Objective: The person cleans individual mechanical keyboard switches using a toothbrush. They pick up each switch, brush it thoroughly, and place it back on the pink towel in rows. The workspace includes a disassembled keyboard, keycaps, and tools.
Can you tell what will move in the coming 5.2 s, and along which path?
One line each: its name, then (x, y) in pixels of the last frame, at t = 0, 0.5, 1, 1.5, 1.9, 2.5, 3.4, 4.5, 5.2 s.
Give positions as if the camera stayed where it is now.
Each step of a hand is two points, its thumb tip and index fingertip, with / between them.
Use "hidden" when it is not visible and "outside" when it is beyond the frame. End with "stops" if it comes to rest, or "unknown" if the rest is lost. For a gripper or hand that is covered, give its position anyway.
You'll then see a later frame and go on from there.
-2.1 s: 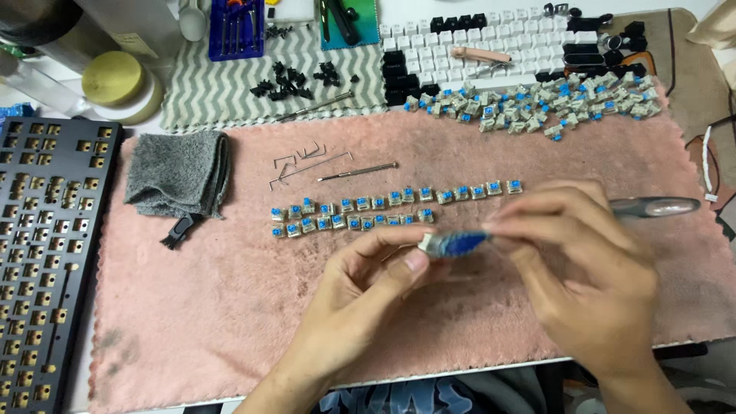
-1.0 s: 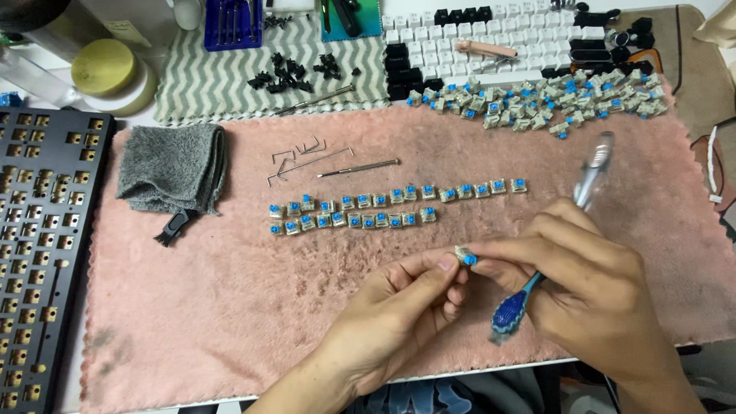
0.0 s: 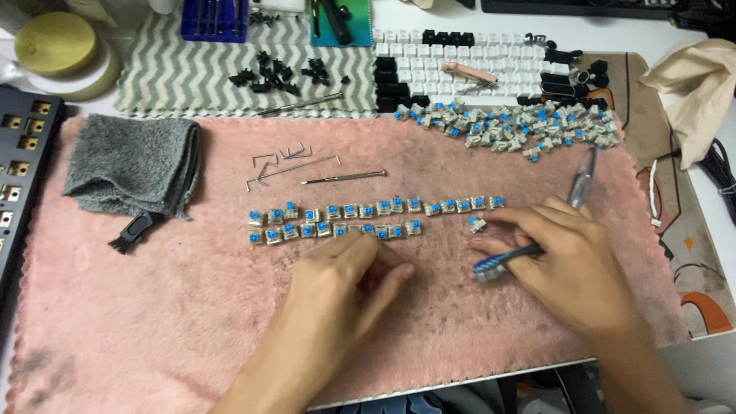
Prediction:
blue and silver toothbrush: (552, 230) (557, 248) (488, 236) (511, 205) (493, 119) (522, 283) (558, 275) (547, 260) (606, 254)
white keyboard switch with blue stem: (476, 224) (493, 241) (434, 230) stops
white keyboard switch with blue stem: hidden hidden hidden hidden hidden (452, 287) (433, 289) (427, 274) (440, 304)
left hand: (408, 269)/(393, 279) (404, 246)/(395, 229) (407, 227)/(412, 211) (423, 237)/(420, 213) (410, 228)/(382, 223) (442, 298)/(452, 255) (422, 308)/(435, 275) (418, 294)/(420, 264) (419, 312)/(385, 269)
right hand: (477, 249)/(482, 220) (499, 257)/(493, 233) (450, 247)/(431, 214) (447, 220)/(450, 198) (441, 129)/(453, 112) (450, 302)/(447, 273) (482, 304)/(471, 287) (472, 291)/(465, 275) (510, 260)/(517, 265)

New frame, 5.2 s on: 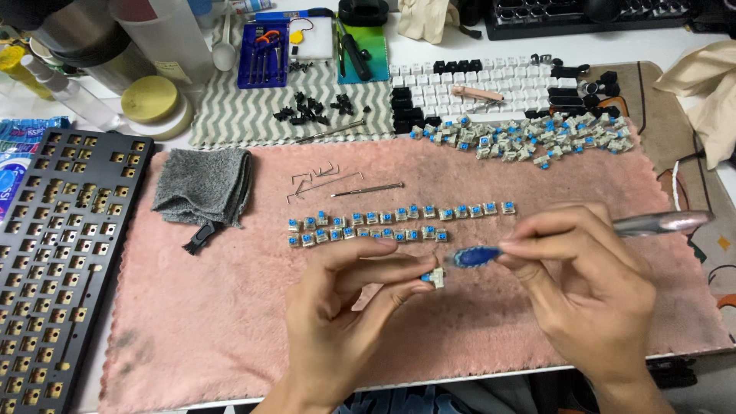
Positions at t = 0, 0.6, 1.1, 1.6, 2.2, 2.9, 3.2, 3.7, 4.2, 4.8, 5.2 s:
blue and silver toothbrush: (581, 236) (558, 253) (559, 243) (553, 261) (562, 252) (561, 266) (558, 259) (581, 244) (542, 284) (517, 224) (542, 140)
white keyboard switch with blue stem: (435, 278) (434, 270) (429, 268) (437, 282) (439, 290) (435, 284) (434, 287) (447, 276) (462, 287) (458, 231) (461, 229)
left hand: (419, 287)/(389, 249) (424, 279)/(393, 226) (423, 282)/(434, 250) (423, 292)/(437, 269) (435, 300)/(454, 274) (431, 291)/(432, 245) (440, 305)/(440, 276) (442, 295)/(442, 262) (461, 305)/(445, 266) (452, 298)/(448, 294) (464, 299)/(445, 313)
right hand: (500, 246)/(506, 251) (479, 271)/(483, 273) (485, 252)/(488, 257) (482, 288)/(484, 283) (485, 288)/(488, 284) (476, 287)/(476, 281) (485, 282)/(484, 277) (500, 289)/(530, 227) (479, 297)/(471, 279) (462, 241)/(458, 220) (483, 160)/(488, 138)

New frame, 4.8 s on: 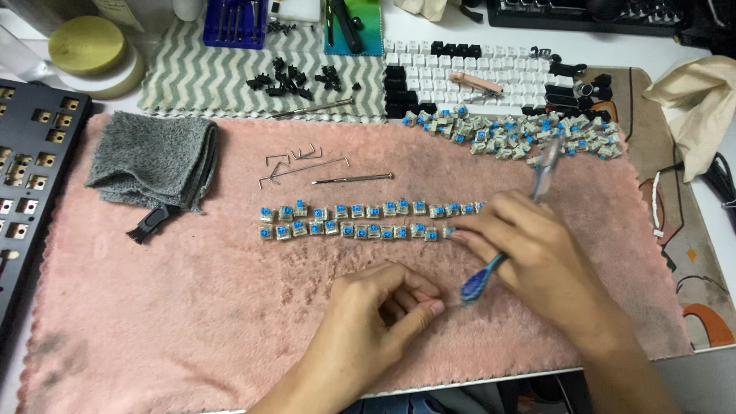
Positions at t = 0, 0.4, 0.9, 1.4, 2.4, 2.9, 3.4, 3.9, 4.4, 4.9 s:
blue and silver toothbrush: (515, 230) (543, 141) (527, 133) (537, 180) (639, 289) (603, 297) (573, 301) (583, 294) (576, 290) (561, 286)
white keyboard switch with blue stem: hidden hidden hidden (493, 172) (469, 296) (471, 320) hidden hidden hidden hidden
left hand: (442, 307)/(438, 302) (454, 308)/(433, 321) (454, 308)/(432, 320) (450, 304)/(430, 318) (482, 308)/(482, 292) (495, 345)/(479, 315) (476, 341)/(477, 328) (485, 342)/(481, 312) (442, 327)/(464, 283) (451, 310)/(449, 280)
right hand: (454, 244)/(452, 221) (480, 157)/(486, 133) (472, 161)/(482, 134) (484, 192)/(485, 166) (562, 325)/(559, 276) (533, 315)/(520, 301) (505, 327)/(477, 306) (511, 309)/(492, 294) (506, 304)/(481, 285) (499, 300)/(472, 279)

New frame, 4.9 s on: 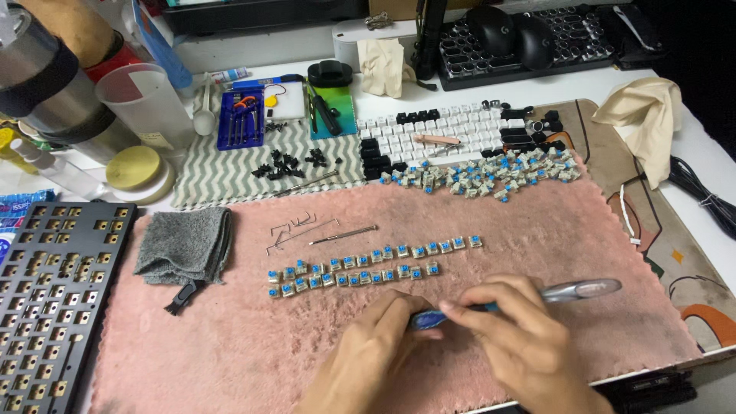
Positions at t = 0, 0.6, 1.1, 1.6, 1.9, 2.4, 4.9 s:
blue and silver toothbrush: (517, 301) (517, 291) (509, 287) (527, 280) (543, 282) (533, 294) (572, 277)
white keyboard switch with blue stem: hidden hidden (425, 326) (427, 313) (429, 312) (446, 327) (442, 264)
left hand: (438, 338)/(433, 311) (427, 336)/(427, 318) (424, 337)/(427, 312) (426, 323)/(431, 306) (421, 317)/(430, 309) (449, 347)/(449, 324) unknown
right hand: (470, 322)/(444, 306) (479, 315)/(448, 303) (464, 306)/(459, 306) (478, 297)/(472, 302) (490, 301)/(479, 303) (487, 328)/(465, 304) (516, 292)/(503, 279)

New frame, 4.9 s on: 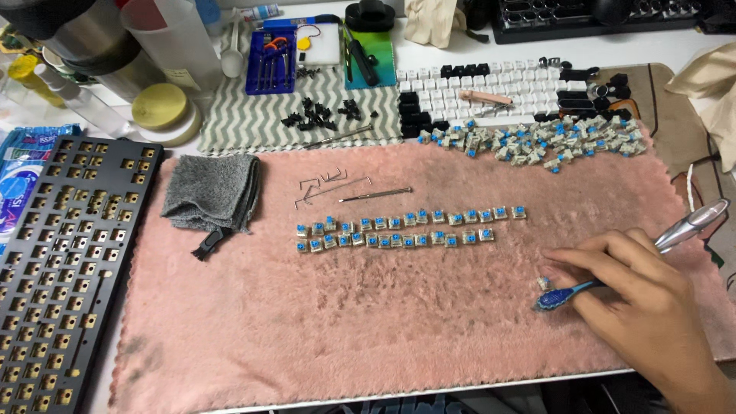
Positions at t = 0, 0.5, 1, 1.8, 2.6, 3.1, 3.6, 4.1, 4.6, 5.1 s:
blue and silver toothbrush: (633, 260) (618, 268) (628, 277) (585, 292) (565, 283) (587, 277) (593, 277) (596, 271) (593, 276) (600, 284)
white keyboard switch with blue stem: (545, 283) (547, 276) (555, 280) (485, 301) (475, 309) (464, 293) (467, 290) (477, 297) (480, 293) (488, 291)
right hand: (561, 271)/(549, 256) (559, 290)/(538, 260) (570, 298)/(552, 274) (533, 322)/(516, 305) (507, 314)/(493, 301) (514, 297)/(503, 288) (516, 298)/(507, 286) (528, 295)/(517, 283) (515, 306)/(498, 293) (528, 294)/(499, 282)

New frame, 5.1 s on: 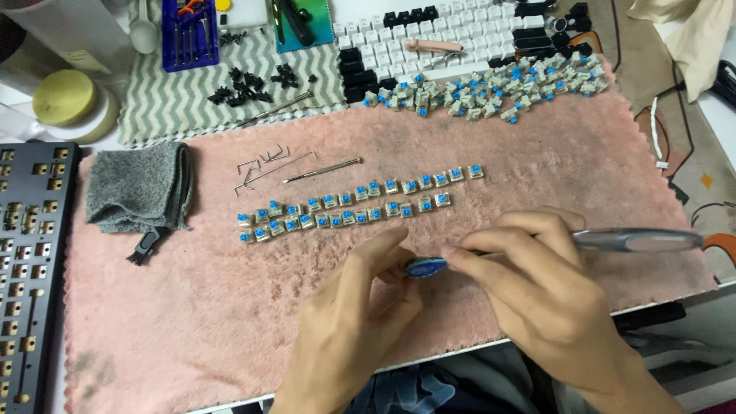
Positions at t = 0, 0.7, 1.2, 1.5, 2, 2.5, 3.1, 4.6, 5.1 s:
blue and silver toothbrush: (552, 245) (547, 244) (555, 202) (522, 184) (486, 91) (485, 125) (528, 268) (567, 229) (561, 226)
white keyboard switch with blue stem: (437, 266) (449, 261) (468, 211) (458, 194) stops
white keyboard switch with blue stem: hidden hidden hidden hidden hidden (417, 141) (422, 271) (430, 288) (431, 286)
left hand: (410, 283)/(400, 235) (450, 282)/(433, 216) (450, 284)/(439, 230) (435, 282)/(436, 247) (434, 290)/(439, 274) (414, 272)/(421, 244) (412, 283)/(423, 255) (418, 301)/(425, 276) (422, 302)/(418, 258)
right hand: (479, 264)/(449, 254) (462, 275)/(464, 254) (485, 217)/(468, 198) (480, 212)/(455, 188) (452, 119)/(421, 87) (421, 157)/(405, 129) (460, 325)/(433, 261) (489, 258)/(494, 250) (491, 247)/(488, 244)

